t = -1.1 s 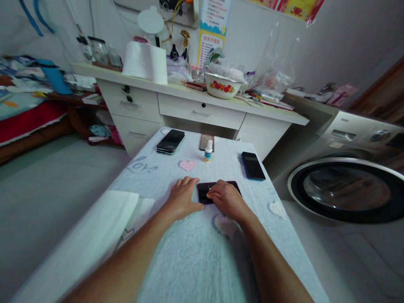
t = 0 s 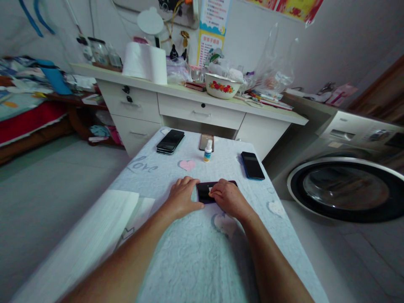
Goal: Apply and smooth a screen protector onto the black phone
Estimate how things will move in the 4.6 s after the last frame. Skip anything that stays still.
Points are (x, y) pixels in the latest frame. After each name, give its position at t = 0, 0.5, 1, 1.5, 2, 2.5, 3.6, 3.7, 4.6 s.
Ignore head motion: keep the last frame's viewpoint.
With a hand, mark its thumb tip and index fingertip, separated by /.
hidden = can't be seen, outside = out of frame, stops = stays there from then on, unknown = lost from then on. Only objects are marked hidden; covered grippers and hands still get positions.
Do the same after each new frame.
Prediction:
right hand: (212, 193)/(211, 196) (213, 192)/(212, 196) (211, 195)/(208, 199) (216, 192)/(214, 195) (213, 195)/(211, 199) (213, 195)/(211, 198) (205, 196)/(203, 199) (204, 198)/(201, 200) (216, 194)/(212, 196)

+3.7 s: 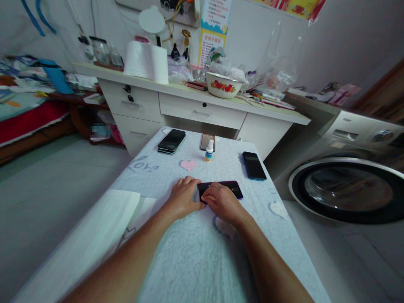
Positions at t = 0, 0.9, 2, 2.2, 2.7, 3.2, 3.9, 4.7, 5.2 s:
right hand: (206, 199)/(202, 200) (217, 194)/(214, 197) (209, 202)/(204, 202) (215, 201)/(210, 203) (222, 201)/(221, 204) (213, 203)/(208, 204) (242, 200)/(239, 201) (241, 198)/(238, 200) (222, 200)/(219, 202)

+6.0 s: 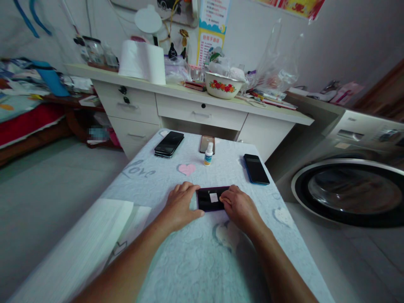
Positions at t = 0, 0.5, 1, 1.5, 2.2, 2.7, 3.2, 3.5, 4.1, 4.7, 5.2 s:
right hand: (224, 199)/(221, 202) (212, 204)/(207, 207) (222, 193)/(217, 195) (214, 194)/(210, 198) (213, 196)/(208, 197) (216, 191)/(212, 194) (211, 205)/(207, 208) (211, 210)/(205, 212) (232, 199)/(227, 201) (234, 195)/(231, 197) (224, 204)/(218, 207)

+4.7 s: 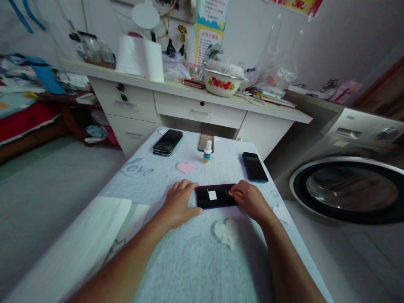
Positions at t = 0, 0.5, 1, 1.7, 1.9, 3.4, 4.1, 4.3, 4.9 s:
black phone with purple edges: (217, 195) (217, 195) (217, 195) (217, 195) (217, 195) (219, 193) (216, 188) (216, 187) (213, 184)
left hand: (200, 209)/(200, 187) (200, 209)/(200, 187) (200, 209)/(200, 188) (199, 209)/(200, 187) (200, 208)/(200, 187) (206, 207)/(202, 194) (205, 193)/(201, 196) (204, 192)/(201, 197) (199, 188)/(201, 186)
right hand: (233, 193)/(230, 195) (222, 201)/(217, 204) (239, 201)/(234, 204) (240, 189)/(236, 191) (234, 191)/(230, 192) (242, 184)/(239, 186) (242, 179)/(238, 177) (240, 179)/(236, 177) (236, 178)/(231, 176)

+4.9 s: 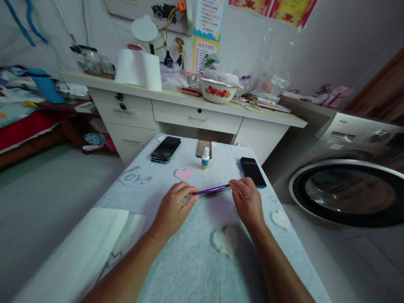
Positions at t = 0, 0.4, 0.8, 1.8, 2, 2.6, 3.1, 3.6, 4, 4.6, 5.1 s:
right hand: (234, 185)/(228, 182) (228, 186)/(222, 182) (209, 194)/(201, 192) (216, 193)/(208, 187) (209, 196)/(201, 191) (212, 195)/(204, 190) (231, 185)/(226, 182) (224, 188)/(218, 184) (216, 193)/(210, 189) (205, 203)/(197, 198) (213, 199)/(206, 195)

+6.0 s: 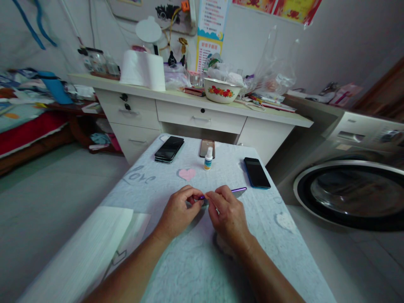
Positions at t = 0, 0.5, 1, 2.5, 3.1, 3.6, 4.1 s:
right hand: (212, 202)/(205, 198) (219, 197)/(213, 194) (206, 202)/(200, 202) (236, 189)/(231, 187) (214, 197)/(208, 196) (209, 201)/(202, 199) (215, 198)/(209, 194)

